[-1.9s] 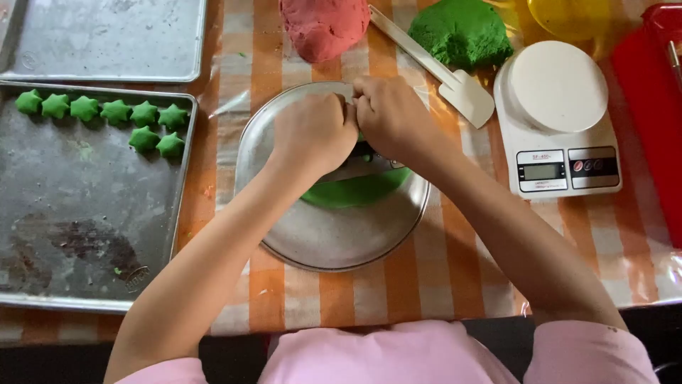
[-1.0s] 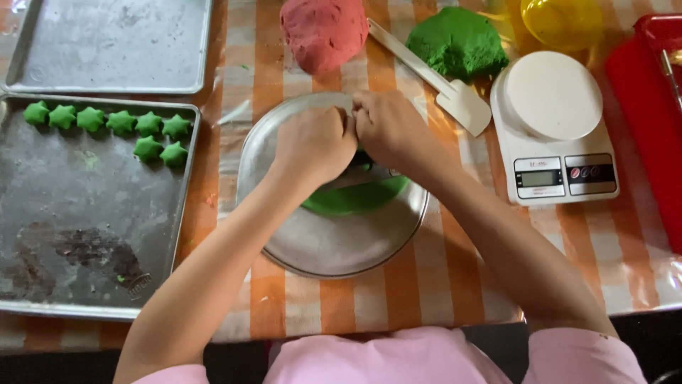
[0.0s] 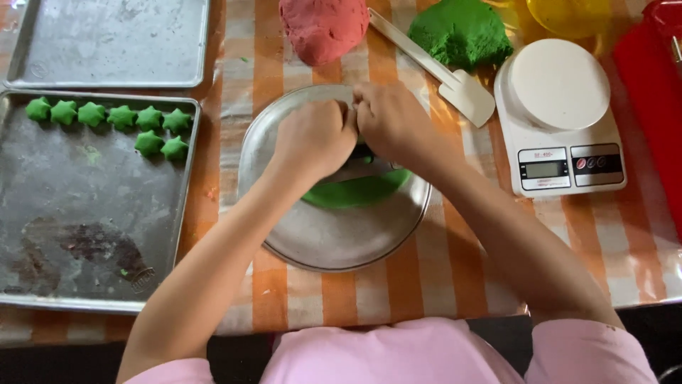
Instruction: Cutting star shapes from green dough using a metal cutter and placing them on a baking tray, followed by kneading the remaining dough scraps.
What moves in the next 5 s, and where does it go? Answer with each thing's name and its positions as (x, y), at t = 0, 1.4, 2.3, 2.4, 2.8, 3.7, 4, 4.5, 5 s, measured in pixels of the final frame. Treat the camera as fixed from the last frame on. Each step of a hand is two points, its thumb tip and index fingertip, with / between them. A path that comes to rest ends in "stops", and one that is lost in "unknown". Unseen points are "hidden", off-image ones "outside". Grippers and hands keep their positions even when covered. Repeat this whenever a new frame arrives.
left hand: (354, 115)/(335, 145) (353, 108)/(336, 139) (356, 108)/(333, 139) (357, 108)/(334, 140) (354, 108)/(332, 139) (356, 100)/(332, 135) (355, 103)/(335, 140) (360, 103)/(334, 139) (357, 108)/(337, 143)
right hand: (372, 99)/(368, 125) (368, 102)/(382, 107) (368, 98)/(363, 119) (366, 99)/(369, 115) (371, 92)/(370, 118) (365, 93)/(370, 116) (368, 96)/(364, 118) (363, 99)/(372, 111) (370, 104)/(373, 123)

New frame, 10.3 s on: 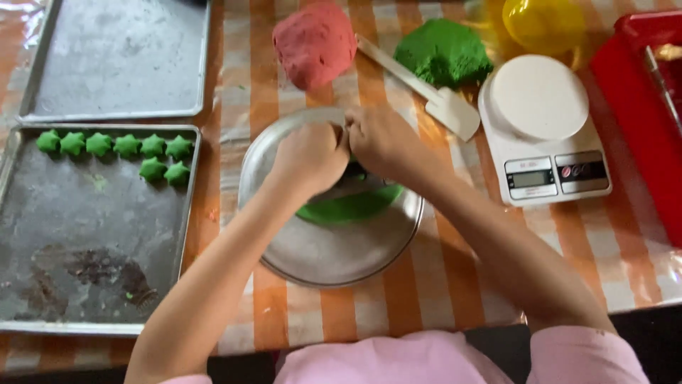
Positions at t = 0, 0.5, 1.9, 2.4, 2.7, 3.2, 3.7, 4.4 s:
thin green dough strip: hidden hidden (292, 183) (291, 189) (288, 188) (270, 178) (259, 175) (212, 172)
left hand: (355, 134)/(329, 167) (336, 133)/(329, 142) (286, 191)/(283, 192) (279, 199)/(284, 188) (275, 197)/(275, 195) (255, 182)/(250, 193) (272, 165)/(259, 181) (195, 133)/(205, 131)
right hand: (358, 126)/(363, 142) (361, 124)/(354, 142) (274, 143)/(297, 151) (275, 146)/(300, 152) (279, 143)/(305, 151) (280, 143)/(303, 152) (278, 145)/(302, 153) (267, 144)/(296, 154)

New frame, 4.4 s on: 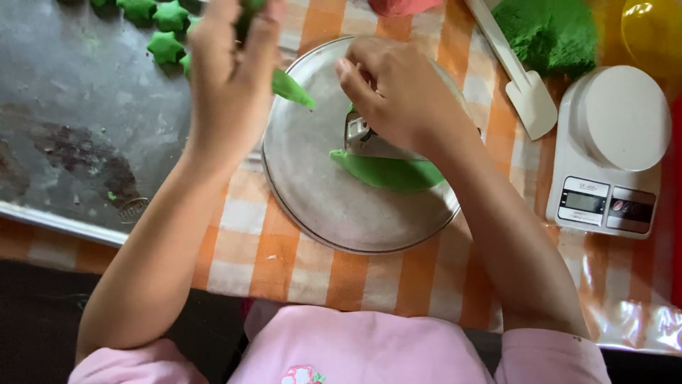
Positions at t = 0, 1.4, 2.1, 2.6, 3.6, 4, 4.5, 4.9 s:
thin green dough strip: (275, 77) outside (637, 120) stops
large jagged green dough scrap: (390, 172) (390, 172) (390, 172) (390, 172) (405, 179) (404, 182) (417, 210) (434, 219)
left hand: (270, 12)/(280, 16) (397, 144)/(404, 150) (308, 97)/(292, 123) (368, 181)/(344, 180) (391, 172)/(390, 189) (386, 190)/(401, 195) (410, 252)/(420, 249) (434, 283)/(436, 233)
right hand: (343, 64)/(372, 90) outside outside (406, 156)/(417, 98) (411, 140)/(407, 105) (408, 140)/(405, 107) (406, 141)/(407, 104) (467, 148)/(473, 73)

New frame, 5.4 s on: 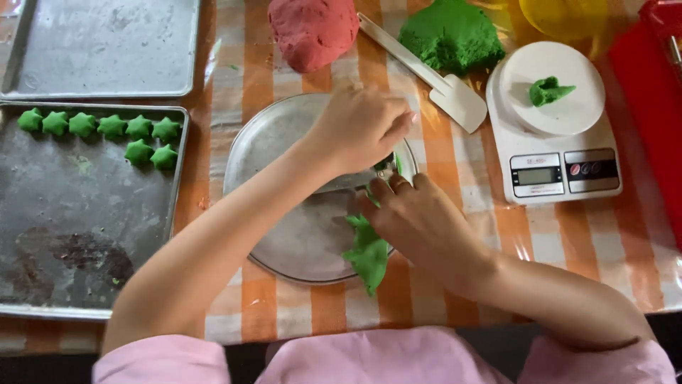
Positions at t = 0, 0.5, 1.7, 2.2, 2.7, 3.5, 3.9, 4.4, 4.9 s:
large jagged green dough scrap: (369, 251) (371, 246) (491, 223) (563, 136) (627, 59) (558, 66) stops
left hand: (411, 116)/(393, 128) (405, 124)/(378, 145) (397, 120)/(370, 134) (392, 120)/(376, 140) (404, 120)/(383, 139) (394, 118)/(381, 134) (395, 115)/(374, 136) (395, 115)/(368, 135) (398, 117)/(366, 130)
right hand: (395, 206)/(374, 203) (401, 206)/(377, 209) (534, 220)/(525, 206) unknown

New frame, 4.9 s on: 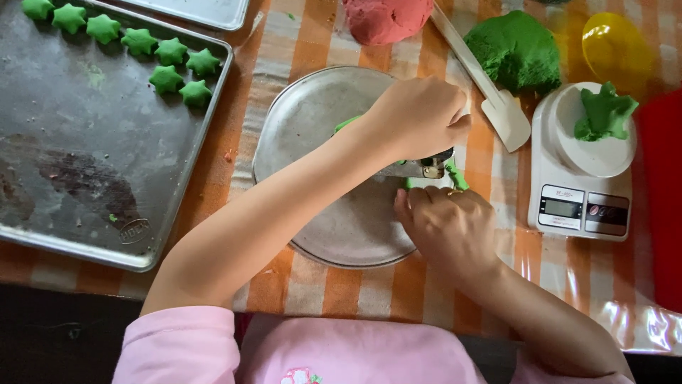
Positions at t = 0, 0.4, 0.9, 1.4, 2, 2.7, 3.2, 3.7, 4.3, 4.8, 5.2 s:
tiny green dough bit: (408, 185) (562, 144) (606, 155) (613, 157) (613, 157) (613, 157) (613, 157) (613, 157) (613, 157) (613, 157) hidden
smooth curved green dough scrap: (347, 124) hidden hidden hidden hidden (345, 124) (355, 118) (367, 110) (558, 24) (595, 117) (593, 105)
left hand: (461, 121)/(429, 126) (462, 118)/(435, 122) (474, 120)/(451, 132) (469, 116)/(447, 132) (475, 111)/(437, 135) (456, 126)/(430, 140) (454, 123)/(427, 138) (461, 125)/(428, 142) (450, 131)/(424, 138) (526, 96)/(485, 122) (402, 160)/(385, 110)
right hand: (406, 190)/(425, 214) (585, 156)/(578, 153) (619, 163)/(625, 163) (453, 168)/(460, 151) (439, 145)/(437, 133) (442, 131)/(445, 138) (432, 125)/(428, 131) (407, 92)/(404, 86) (608, 18)/outside (635, 123)/(639, 105) (579, 114)/(594, 80)

